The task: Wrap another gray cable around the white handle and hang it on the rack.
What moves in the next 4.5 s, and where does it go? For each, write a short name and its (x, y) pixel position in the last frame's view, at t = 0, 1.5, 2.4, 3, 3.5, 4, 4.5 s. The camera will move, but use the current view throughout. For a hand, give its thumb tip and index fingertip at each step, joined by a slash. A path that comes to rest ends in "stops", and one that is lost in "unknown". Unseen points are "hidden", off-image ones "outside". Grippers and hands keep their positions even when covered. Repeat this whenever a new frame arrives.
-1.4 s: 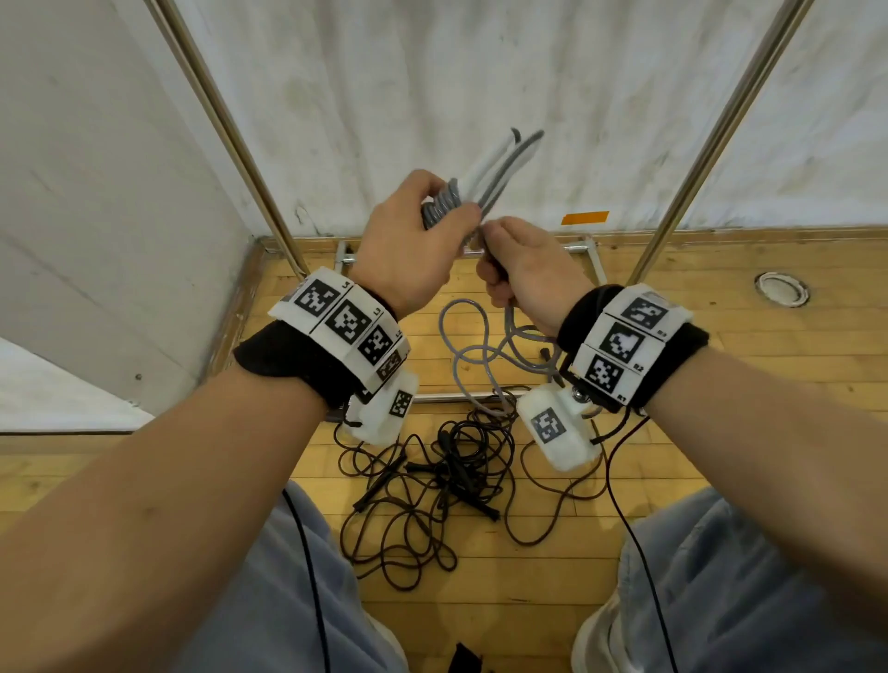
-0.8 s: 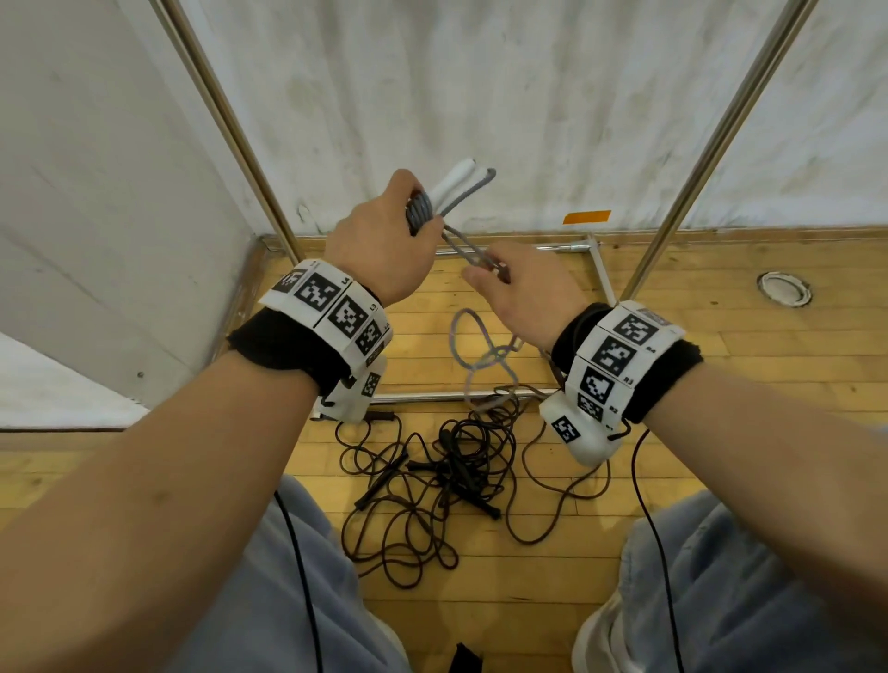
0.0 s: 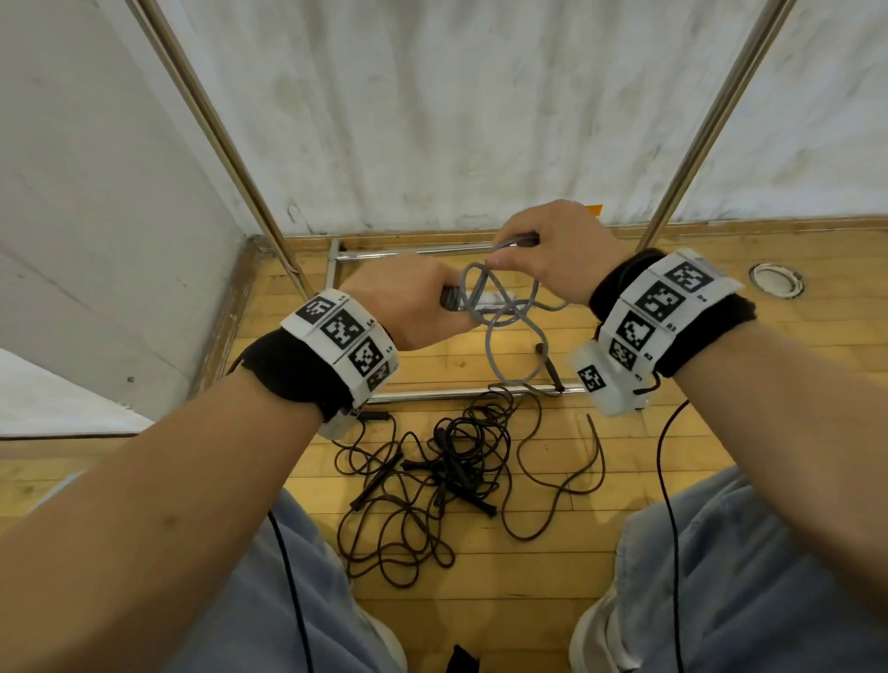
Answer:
gray jump rope with white handles: (469, 296) (442, 245) (472, 305) (479, 249) (443, 187) (426, 227) (484, 289)
left hand: (490, 307)/(454, 309) (452, 207)/(450, 234) (473, 319)/(473, 301) (508, 254)/(497, 260) (456, 172)/(453, 195) (433, 234)/(422, 203) (518, 312)/(482, 299)
right hand: (482, 254)/(489, 261) (444, 283)/(438, 260) (485, 266)/(500, 280) (506, 252)/(509, 266) (468, 235)/(471, 257) (457, 267)/(487, 291) (483, 213)/(519, 251)

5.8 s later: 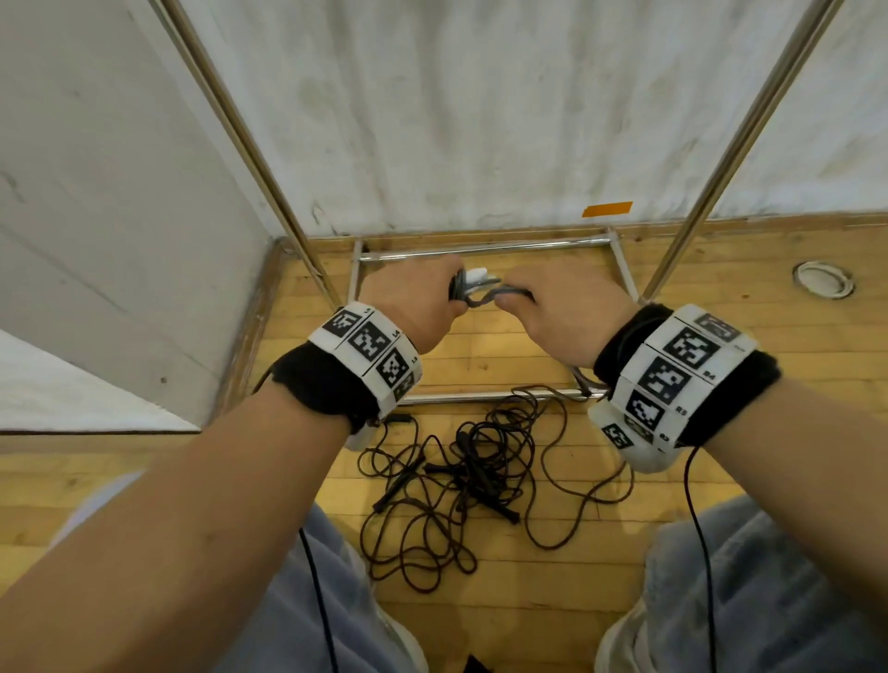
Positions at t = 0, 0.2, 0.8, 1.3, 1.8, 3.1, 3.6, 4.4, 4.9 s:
gray jump rope with white handles: (468, 286) (486, 308) (488, 234) (441, 234) (491, 277) (490, 272) (483, 266) (472, 263) (480, 232)
left hand: (464, 293)/(454, 277) (494, 315)/(494, 296) (517, 217)/(506, 244) (464, 235)/(434, 246) (516, 293)/(504, 274) (524, 228)/(510, 214) (506, 208)/(492, 209) (500, 212)/(468, 217) (492, 219)/(468, 224)
right hand: (496, 286)/(509, 304) (499, 275)/(507, 294) (509, 250)/(521, 285) (487, 286)/(500, 311) (496, 229)/(500, 252) (524, 243)/(538, 270) (516, 241)/(526, 265) (510, 243)/(505, 258) (516, 228)/(504, 255)

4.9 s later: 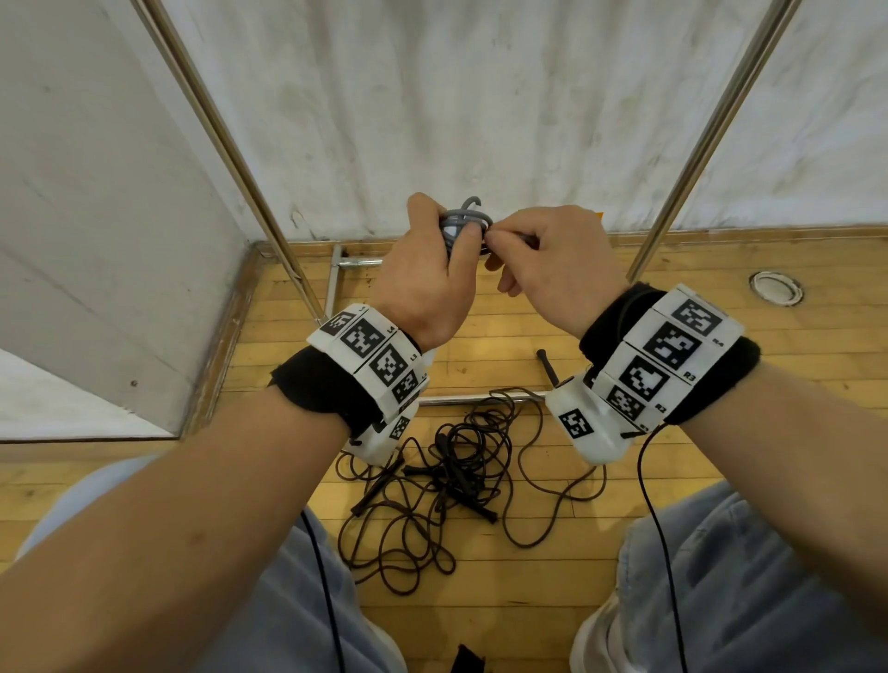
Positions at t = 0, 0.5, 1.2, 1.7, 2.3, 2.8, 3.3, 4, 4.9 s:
gray jump rope with white handles: (458, 233) (448, 229) (444, 253) (439, 224) (464, 230) (456, 236) (456, 245) (462, 261) (466, 270)
left hand: (469, 221)/(447, 226) (453, 210)/(435, 215) (442, 192)/(425, 204) (442, 202)/(421, 210) (474, 221)/(451, 224) (480, 229)/(446, 217) (487, 237)/(451, 221) (480, 205)/(462, 218) (466, 212)/(467, 210)
right hand: (492, 229)/(481, 255) (487, 229)/(473, 232) (498, 218)/(487, 194) (477, 249)/(465, 247) (470, 218)/(486, 248) (498, 223)/(493, 205) (482, 240)/(486, 231) (489, 229)/(494, 232) (488, 246)/(503, 257)

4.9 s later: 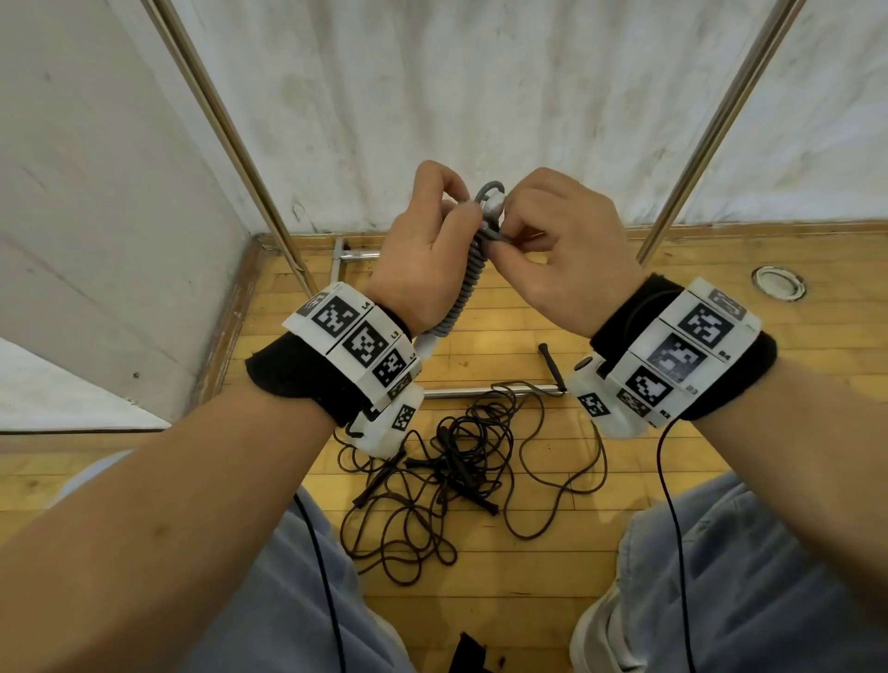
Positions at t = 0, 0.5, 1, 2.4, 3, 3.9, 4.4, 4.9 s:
gray jump rope with white handles: (472, 261) (473, 249) (484, 230) (464, 222) (472, 219) (482, 230) (469, 222) (469, 231)
left hand: (473, 201)/(473, 200) (463, 209)/(471, 209) (471, 206)/(475, 206) (476, 201)/(472, 210) (455, 174)/(465, 209) (462, 187)/(469, 211) (486, 200)/(467, 213) (498, 217)/(482, 212)
right hand: (494, 236)/(509, 247) (492, 228)/(504, 240) (508, 210)/(499, 225) (510, 202)/(493, 196) (506, 216)/(478, 181) (485, 201)/(502, 206) (492, 206)/(480, 211) (481, 180)/(501, 214)

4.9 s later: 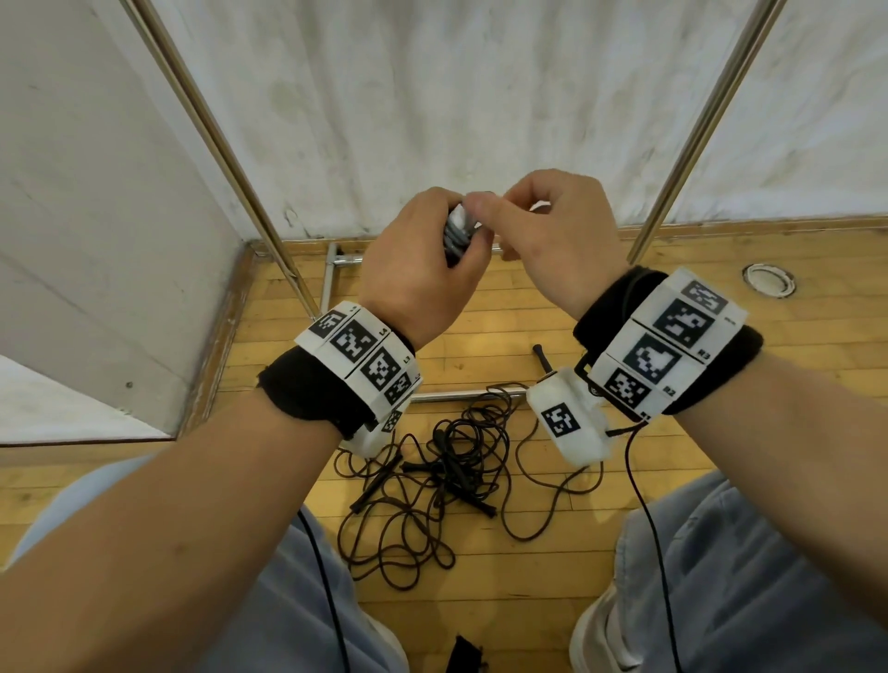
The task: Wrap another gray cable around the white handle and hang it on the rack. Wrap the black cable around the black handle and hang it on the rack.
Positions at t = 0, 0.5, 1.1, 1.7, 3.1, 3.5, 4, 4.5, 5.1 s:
gray jump rope with white handles: (458, 236) (444, 221) (475, 272) (518, 178) hidden outside hidden hidden hidden
left hand: (487, 222)/(470, 216) (467, 208)/(467, 203) (494, 227)/(498, 195) (513, 2)/(524, 14) unknown
right hand: (468, 185)/(489, 218) (493, 188)/(503, 215) (496, 179)/(489, 205) (519, 30)/(514, 6) unknown

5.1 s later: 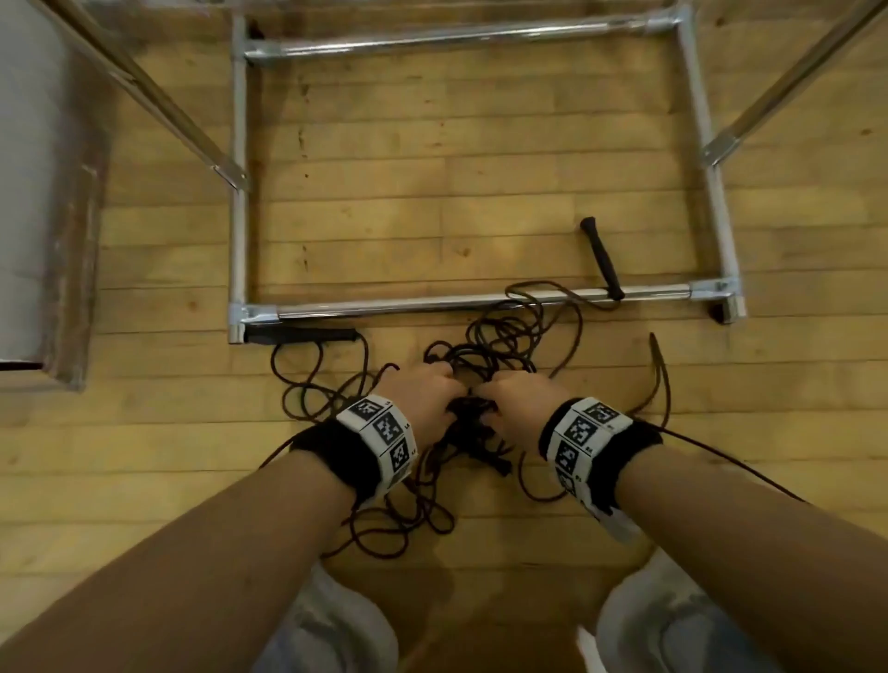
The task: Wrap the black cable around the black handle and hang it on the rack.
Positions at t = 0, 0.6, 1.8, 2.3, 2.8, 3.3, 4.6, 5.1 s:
black jump rope with black handles: (475, 382) (474, 357) hidden hidden hidden hidden hidden hidden
left hand: (456, 410)/(468, 394) (467, 311)/(458, 321) unknown
right hand: (480, 414)/(473, 399) (484, 309)/(484, 324) unknown

